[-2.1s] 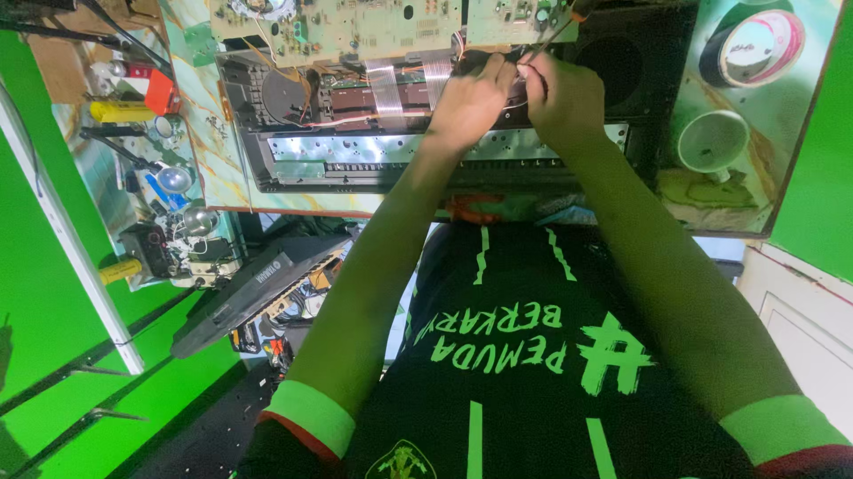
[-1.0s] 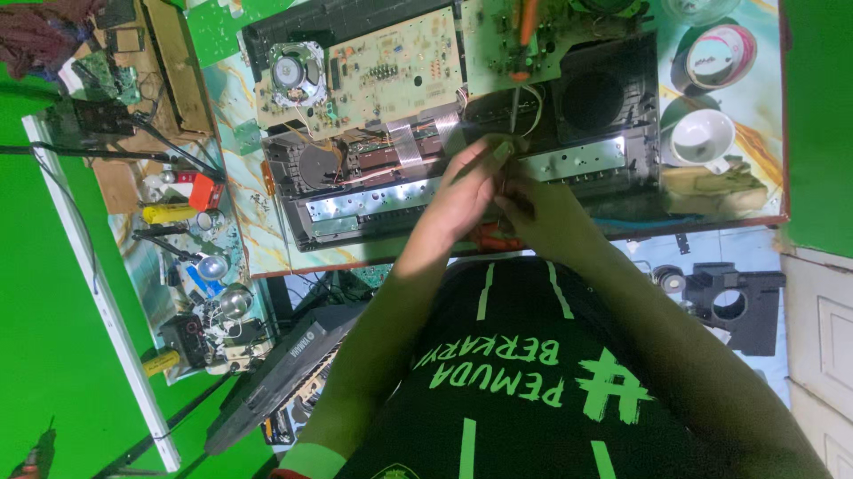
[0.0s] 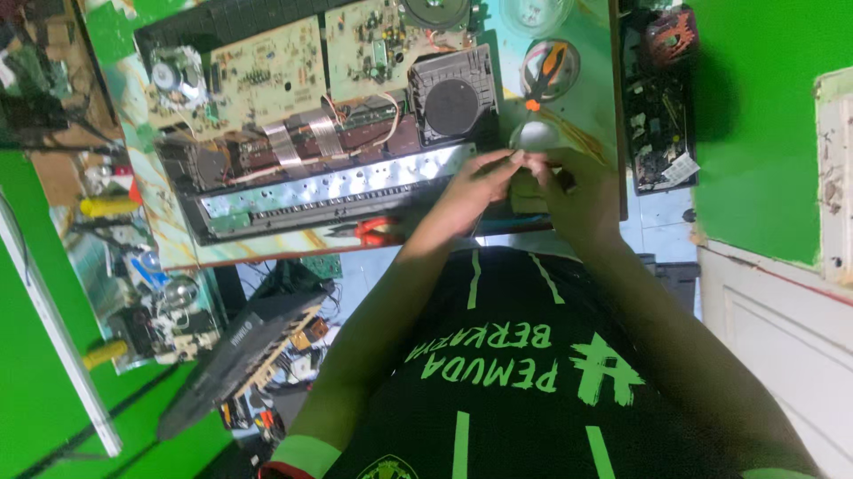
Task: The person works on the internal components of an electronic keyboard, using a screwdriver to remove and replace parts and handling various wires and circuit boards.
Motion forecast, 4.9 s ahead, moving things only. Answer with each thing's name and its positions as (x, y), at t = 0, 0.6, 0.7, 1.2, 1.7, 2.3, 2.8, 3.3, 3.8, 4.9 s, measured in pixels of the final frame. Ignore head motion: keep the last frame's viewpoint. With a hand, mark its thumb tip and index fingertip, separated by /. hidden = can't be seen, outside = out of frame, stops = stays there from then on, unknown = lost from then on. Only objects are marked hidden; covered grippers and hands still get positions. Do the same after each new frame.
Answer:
orange and black screwdriver: (534, 98) (498, 108) (487, 107) (463, 94) (532, 147) (508, 135) (494, 140) (476, 161) (435, 156) (385, 140)
left hand: (520, 158)/(530, 158) (508, 148)/(510, 169) (489, 145)/(498, 165) (430, 175)/(443, 163) (384, 186)/(376, 160) (405, 171)/(403, 155) (396, 170)/(400, 156) (393, 176)/(395, 152) (415, 177)/(414, 143) (402, 161)/(395, 130)
right hand: (534, 166)/(535, 156) (532, 160)/(529, 152) (524, 161)/(518, 154) (443, 220)/(437, 211) (425, 187)/(430, 178) (416, 146)/(423, 143) (418, 156)/(419, 151) (418, 165)/(421, 156) (428, 171)/(427, 160) (377, 148)/(380, 133)

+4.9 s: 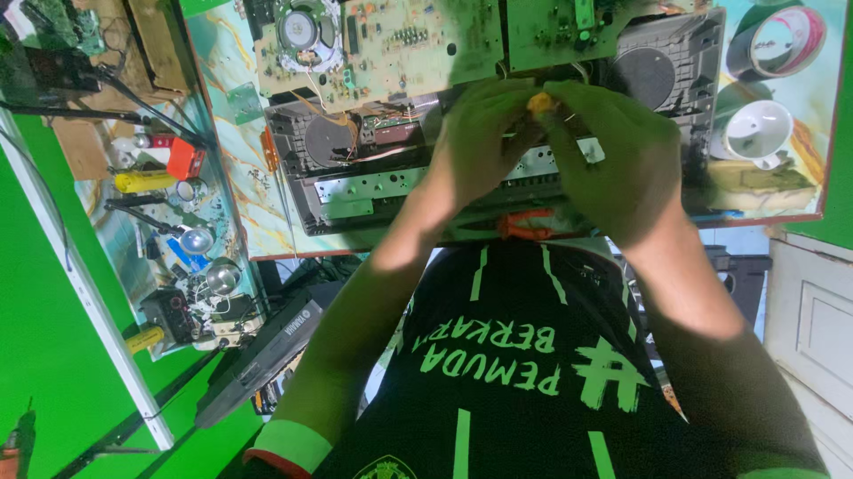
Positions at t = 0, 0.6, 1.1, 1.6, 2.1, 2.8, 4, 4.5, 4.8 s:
orange and black screwdriver: (538, 105) (552, 116) (576, 124) (567, 127) (570, 111) (567, 101) (570, 106) (563, 108) (549, 79)
left hand: (540, 132)/(538, 96) (552, 133)/(550, 98) (562, 149)/(570, 127) (555, 142)/(571, 124) (566, 130)/(570, 105) (556, 135)/(561, 91) (547, 133)/(564, 111) (553, 135)/(564, 112) (547, 109)/(544, 77)
right hand: (544, 111)/(554, 93) (548, 136)/(579, 85) (553, 121)/(567, 103) (561, 152)/(550, 114) (537, 142)/(579, 85) (550, 111)/(576, 85) (539, 128)/(564, 69) (547, 112)/(548, 87) (606, 108)/(581, 82)

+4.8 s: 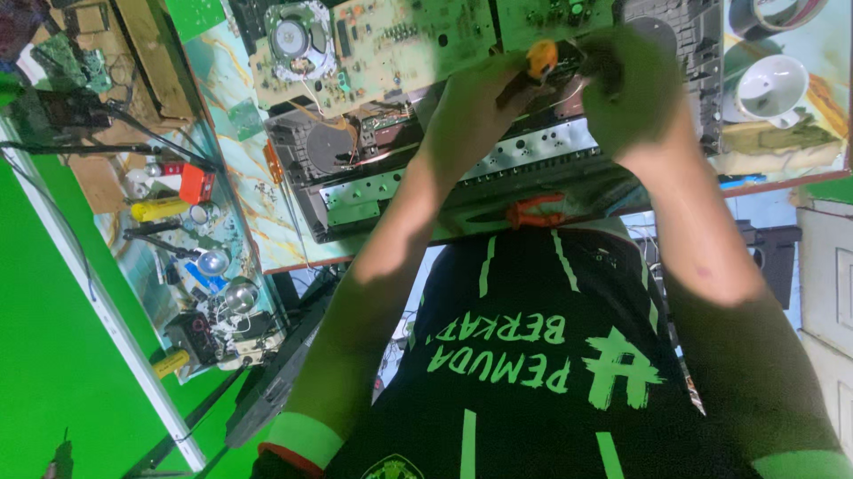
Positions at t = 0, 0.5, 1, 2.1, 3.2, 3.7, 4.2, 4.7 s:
orange and black screwdriver: (540, 61) hidden hidden (654, 18) (520, 73) (493, 95) (414, 58) (542, 94)
left hand: (541, 92)/(535, 60) (522, 111)/(518, 74) (521, 129)/(515, 107) (523, 128)/(516, 118) (517, 126)/(511, 122) (507, 104)/(517, 87) (451, 90)/(468, 96) (547, 134)/(546, 149)
right hand: (601, 85)/(572, 61) (551, 69)/(553, 64) (546, 67)/(549, 67) (575, 62)/(559, 52) (524, 138)/(526, 122) (529, 135)/(529, 127) (528, 157)/(529, 141) (624, 130)/(623, 133)

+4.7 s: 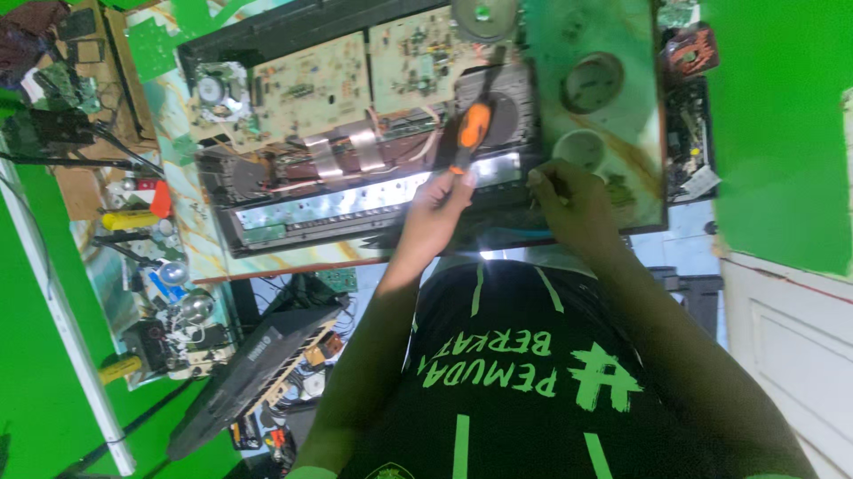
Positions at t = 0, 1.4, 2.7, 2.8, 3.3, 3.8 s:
orange and black screwdriver: (465, 146) (506, 174) (496, 191) (495, 190) (478, 195) (455, 192)
left hand: (470, 180)/(470, 192) (417, 230)/(419, 209) (378, 213)/(367, 196) (373, 209)/(360, 192) (372, 204)/(357, 177) (371, 208)/(372, 203)
right hand: (533, 181)/(534, 183) (440, 209)/(439, 210) (427, 168)/(420, 160) (426, 170)/(421, 161) (423, 169)/(416, 157) (397, 171)/(396, 162)

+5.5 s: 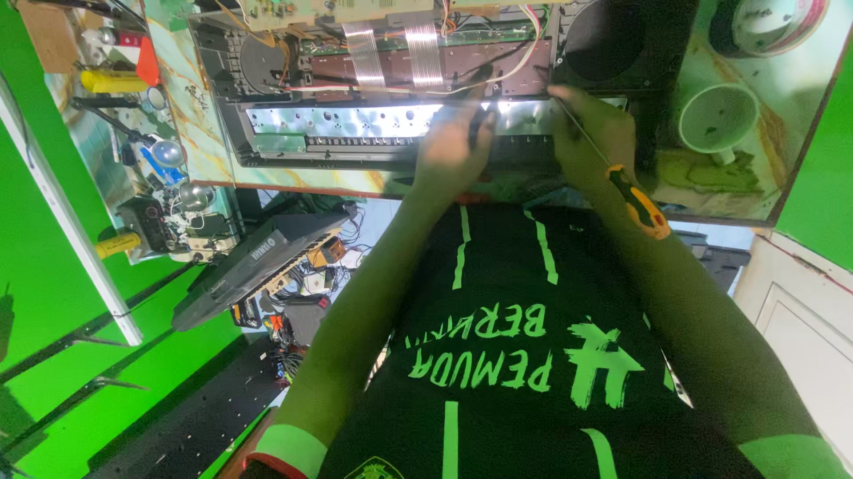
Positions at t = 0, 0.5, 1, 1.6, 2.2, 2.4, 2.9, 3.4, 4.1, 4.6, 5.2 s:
orange and black screwdriver: (617, 173) (620, 173) (612, 179) (447, 68) (547, 56) (649, 118) (638, 116) (617, 121) (593, 69) (595, 73) (608, 65)
left hand: (493, 119)/(479, 91) (493, 122)/(474, 74) (494, 141)/(496, 135) (445, 130)/(458, 148) (468, 139)/(468, 141) (487, 143)/(492, 124) (510, 93)/(514, 64) (514, 91)/(525, 50) (563, 85)/(585, 47) (570, 93)/(588, 56) (591, 94)/(597, 51)
right hand: (553, 109)/(551, 89) (554, 112)/(550, 91) (506, 161)/(507, 138) (537, 69)/(550, 60) (510, 132)/(516, 102) (528, 136)/(527, 124) (565, 98)/(564, 81) (568, 110)/(556, 78) (640, 88)/(630, 42) (601, 104)/(612, 36) (597, 67)/(622, 54)

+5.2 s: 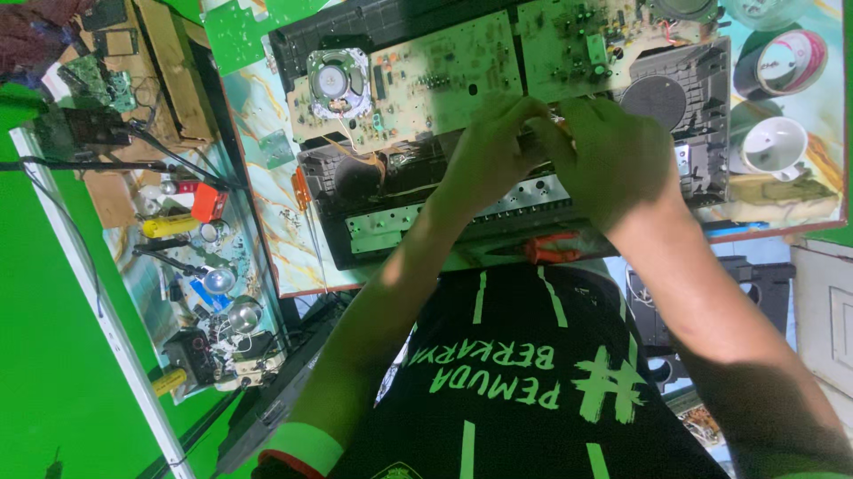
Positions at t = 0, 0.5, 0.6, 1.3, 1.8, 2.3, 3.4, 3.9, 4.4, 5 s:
orange and black screwdriver: (556, 122) (542, 123) (542, 115) (535, 136) (534, 112) (544, 105) (539, 118) (547, 100) (606, 77) (649, 65)
left hand: (552, 145)/(547, 115) (550, 151)/(553, 138) (546, 139)/(552, 133) (544, 148)/(551, 124) (549, 145)/(543, 103) (543, 129)/(551, 109) (535, 135)/(542, 96) (548, 117)/(547, 105) (566, 114)/(560, 64) (503, 125)/(504, 105)
right hand: (546, 124)/(562, 112) (546, 125)/(567, 119) (546, 118)/(549, 82) (525, 153)/(515, 123) (530, 119)/(547, 96) (546, 129)/(541, 100) (525, 141)/(557, 84) (552, 123)/(559, 100) (571, 115)/(564, 114) (595, 99)/(589, 104)

